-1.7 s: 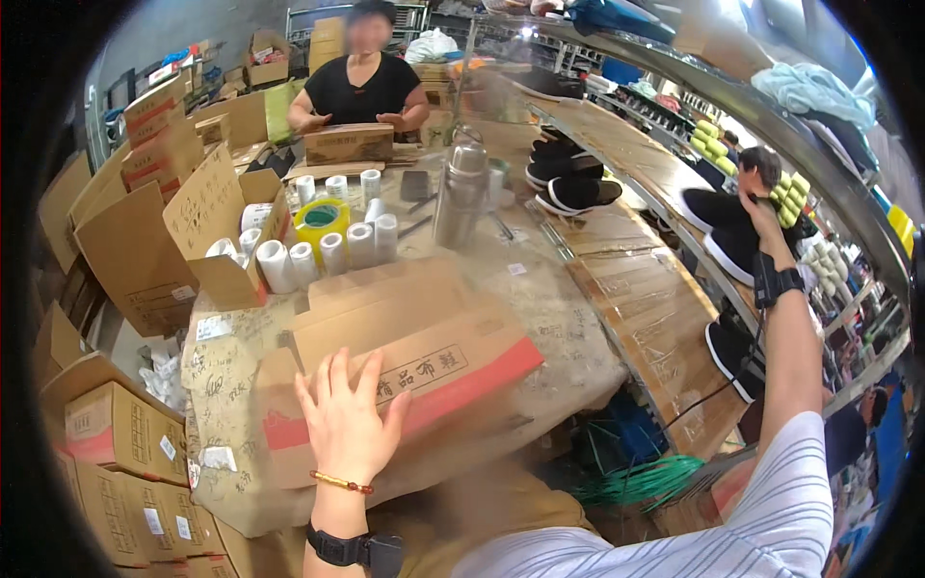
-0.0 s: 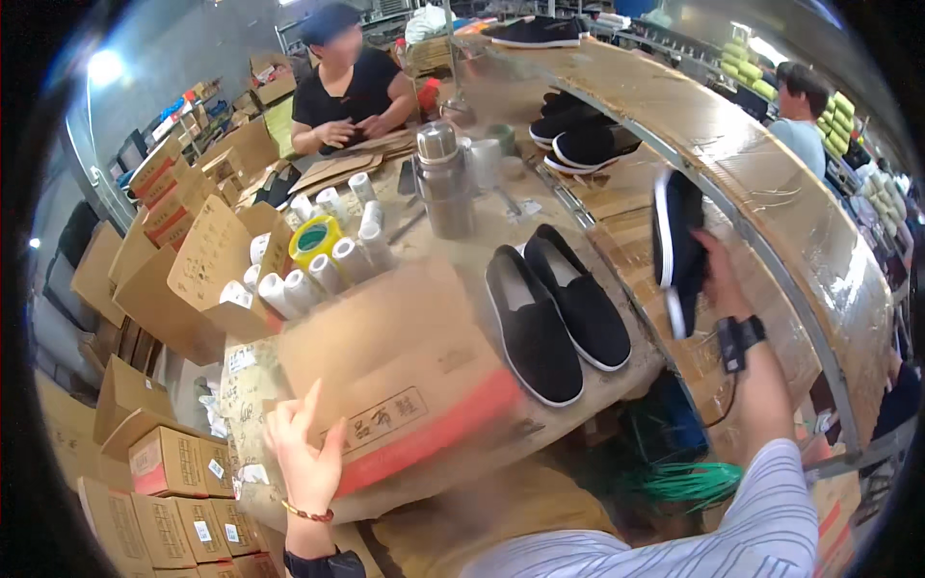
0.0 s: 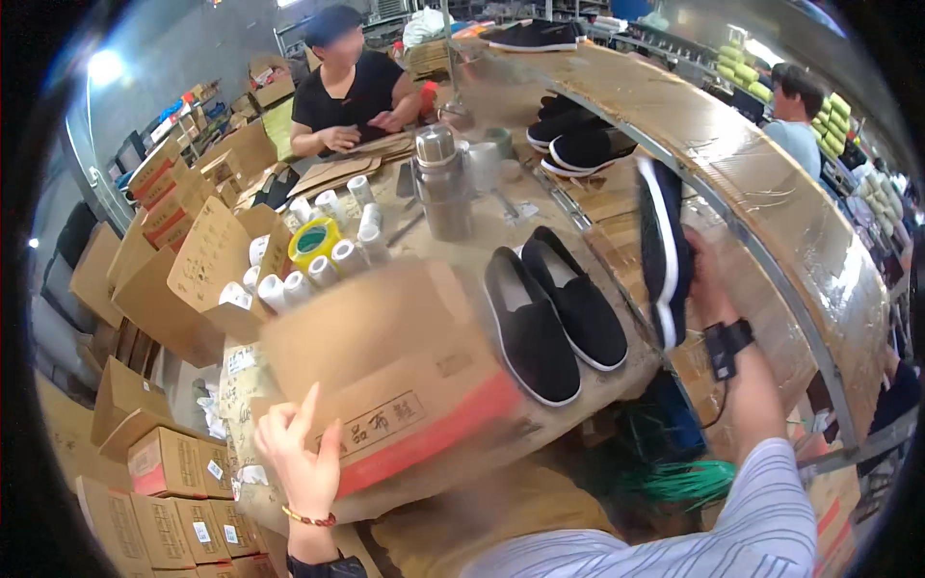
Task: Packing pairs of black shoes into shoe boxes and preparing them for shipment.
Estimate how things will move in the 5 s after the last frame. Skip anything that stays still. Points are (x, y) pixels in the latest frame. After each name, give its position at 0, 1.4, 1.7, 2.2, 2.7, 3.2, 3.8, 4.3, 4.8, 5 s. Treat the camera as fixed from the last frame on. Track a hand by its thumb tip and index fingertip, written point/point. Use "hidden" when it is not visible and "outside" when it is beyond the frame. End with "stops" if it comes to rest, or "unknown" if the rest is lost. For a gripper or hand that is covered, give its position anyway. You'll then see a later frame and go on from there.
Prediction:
pair of black slip-on shoes: (663, 251) (352, 379) (352, 379) hidden hidden hidden hidden hidden hidden hidden
brown shoe box with red stripe: (390, 390) (324, 375) (335, 352) (352, 381) (363, 381) (347, 507) hidden outside hidden hidden
left hand: (340, 432)/(324, 397) (267, 421)/(258, 412) (302, 406)/(249, 381) (332, 446)/(303, 379) (335, 434)/(275, 388) outside/(290, 547) unknown
right hand: (683, 238)/(671, 225) (385, 315)/(384, 313) (414, 306)/(424, 277) (436, 387)/(368, 336) (417, 308)/(401, 277) (431, 390)/(401, 389) outside (403, 568)/(402, 559) outside/(384, 569) (399, 556)/(399, 549)

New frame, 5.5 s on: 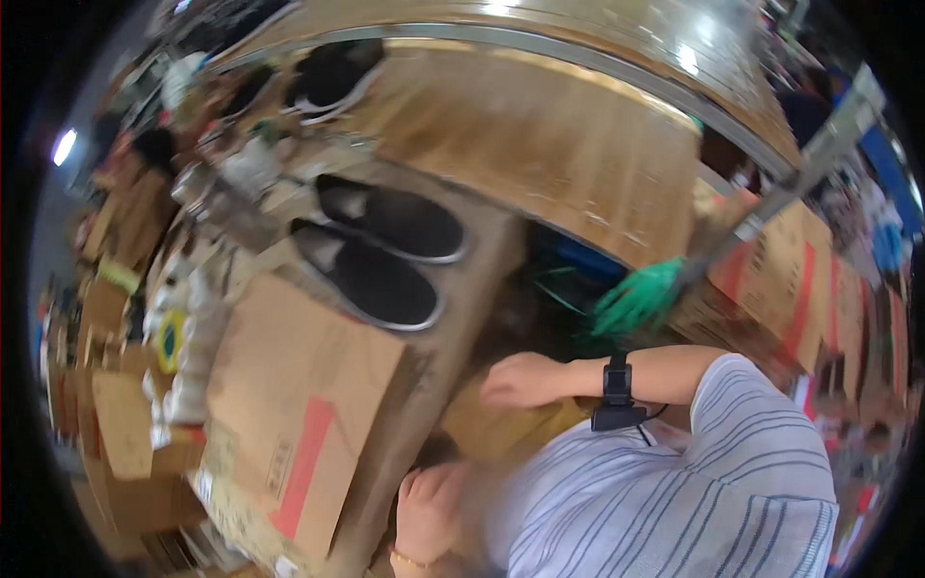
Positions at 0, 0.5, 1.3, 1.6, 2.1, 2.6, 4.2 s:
orange and white shoe box: hidden (667, 401) (657, 396) (651, 396) (645, 386) (611, 336) (311, 476)
left hand: (469, 502)/(461, 468) (512, 448)/(513, 411) (420, 402)/(433, 383) (438, 399)/(441, 381) (452, 408)/(451, 388) (517, 379)/(480, 350) (353, 557)/(322, 544)
right hand: (496, 404)/(492, 399) (640, 434)/(640, 422) (644, 407)/(641, 402) (644, 419)/(645, 420) (655, 368)/(652, 366) (767, 320)/(765, 299) (420, 469)/(348, 368)

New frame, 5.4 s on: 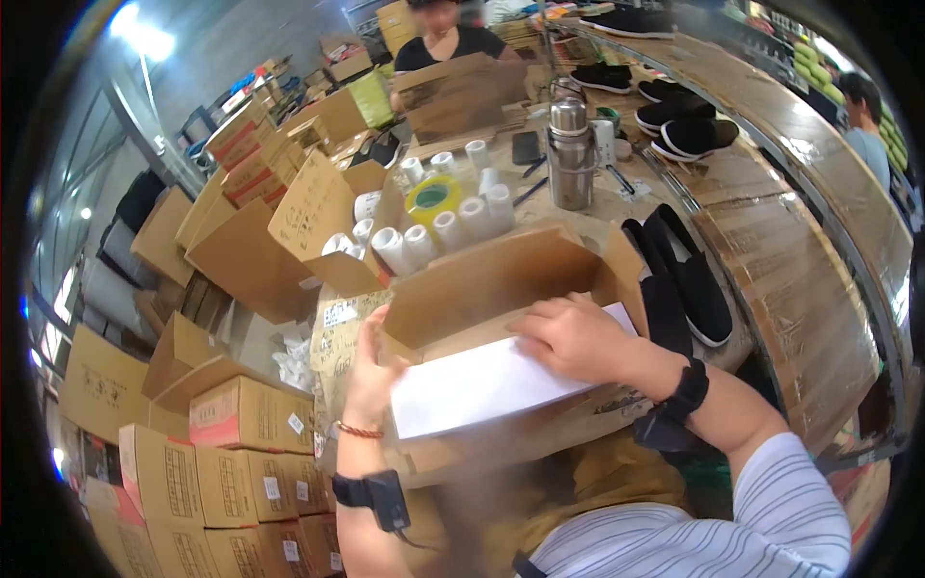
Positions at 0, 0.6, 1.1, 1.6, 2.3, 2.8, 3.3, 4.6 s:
pair of black slip-on shoes: (679, 277) (679, 277) (679, 277) (676, 283) (651, 288) (481, 336) (500, 328) hidden
orange and white shoe box: (506, 332) (517, 347) (507, 340) (529, 358) (485, 328) (485, 328) (480, 319) (498, 339)
left hand: (405, 343)/(385, 308) (448, 363)/(421, 314) (374, 339)/(361, 309) (463, 386)/(452, 350) (519, 344)/(486, 300) (442, 373)/(441, 372) (441, 349)/(386, 327) (484, 413)/(459, 331)
right hand: (529, 348)/(520, 333) (584, 324)/(578, 258) (620, 281)/(618, 231) (692, 280)/(698, 281) (696, 330)/(670, 317) (539, 315)/(523, 309) (561, 269)/(563, 233) (564, 342)/(540, 299)

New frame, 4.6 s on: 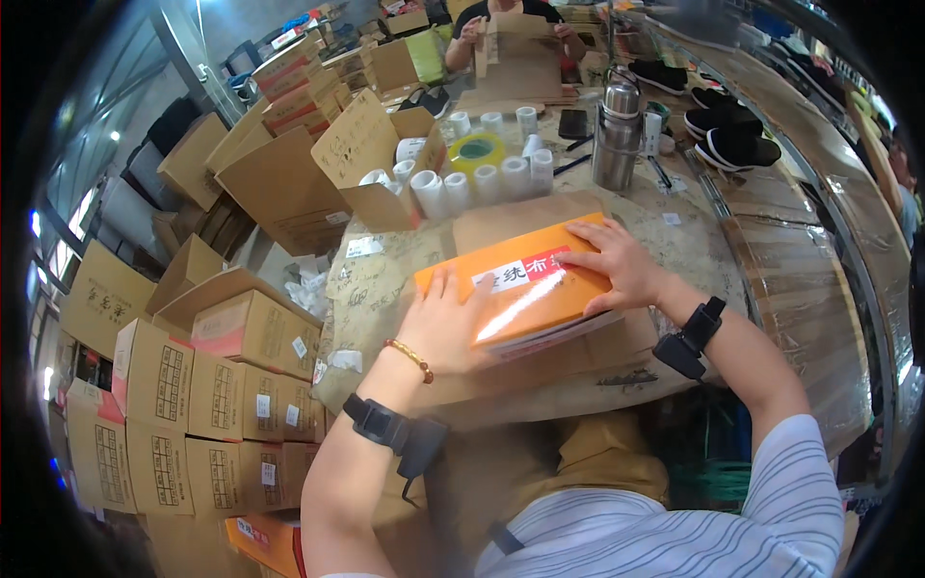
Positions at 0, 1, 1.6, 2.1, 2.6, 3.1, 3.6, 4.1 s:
orange and white shoe box: (520, 285) (515, 286) (516, 334) (412, 460) outside (247, 548) stops
stack of flat brown box blanks: (535, 340) (535, 340) (535, 340) (535, 340) (535, 340) (535, 340) (535, 340) (517, 304)
left hand: (491, 360)/(483, 274) (421, 254)/(414, 259) (424, 301)/(414, 319) (338, 516)/(379, 480) outside outside/(252, 557) (266, 572)/(235, 577) (418, 382)/(397, 356)
right hand: (581, 304)/(565, 258) (582, 234)/(586, 218) (566, 332)/(550, 277) (486, 484)/(461, 520) (401, 566)/outside (449, 521)/(414, 522) (505, 464)/(477, 463) (647, 324)/(651, 304)

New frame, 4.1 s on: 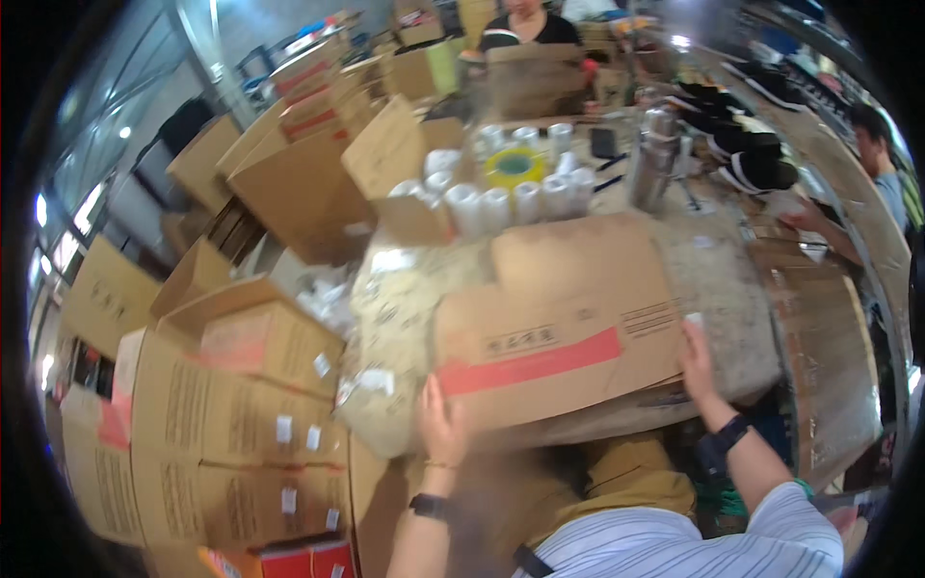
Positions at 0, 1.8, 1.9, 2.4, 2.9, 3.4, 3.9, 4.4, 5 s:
white label roll: (526, 202) (522, 255) (520, 315) (522, 392) (502, 427) (510, 434) (468, 474) (476, 470) (481, 462)
left hand: (455, 403)/(432, 376) (508, 347)/(480, 316) (499, 345)/(471, 314) (505, 398)/(502, 381) (481, 465)/(468, 472) (287, 515)/(247, 512) (444, 486)/(410, 450) (474, 487)/(471, 487) (210, 540)/(197, 524)
right hand: (681, 346)/(685, 326) (549, 252)/(544, 242) (553, 311)/(545, 300) (546, 404)/(543, 393) (534, 422)/(530, 419) (538, 431)/(532, 426) (502, 474)/(497, 460) (496, 474)/(497, 461) (505, 457)/(502, 450)

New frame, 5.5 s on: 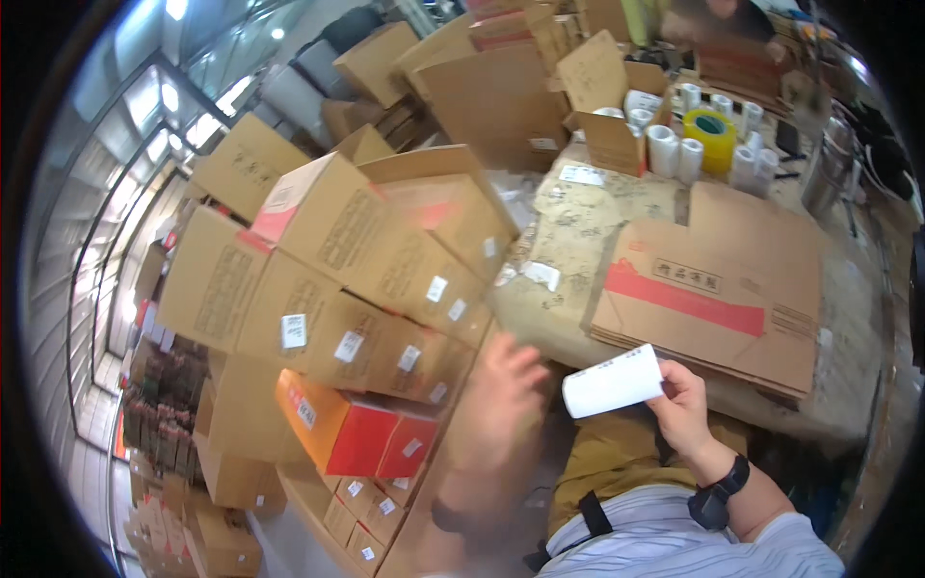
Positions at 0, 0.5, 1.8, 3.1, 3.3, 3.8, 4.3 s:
white label roll: (613, 381) (628, 372) (658, 340) (718, 158) stops
white label roll: (691, 159) (691, 159) (691, 159) (668, 230) (674, 282) (674, 286) (679, 292)
left hand: (498, 376)/(486, 341) (598, 386)/(598, 355) (570, 314)/(565, 289) (655, 284)/(619, 247) (664, 292)/(651, 271) (656, 293)/(653, 268) (654, 298)/(650, 291)
right hand: (636, 390)/(633, 377) (647, 390)/(647, 377) (675, 350)/(676, 327) (694, 235)/(690, 224) (696, 289)/(690, 280) (687, 297)/(686, 279) (692, 304)/(689, 286)

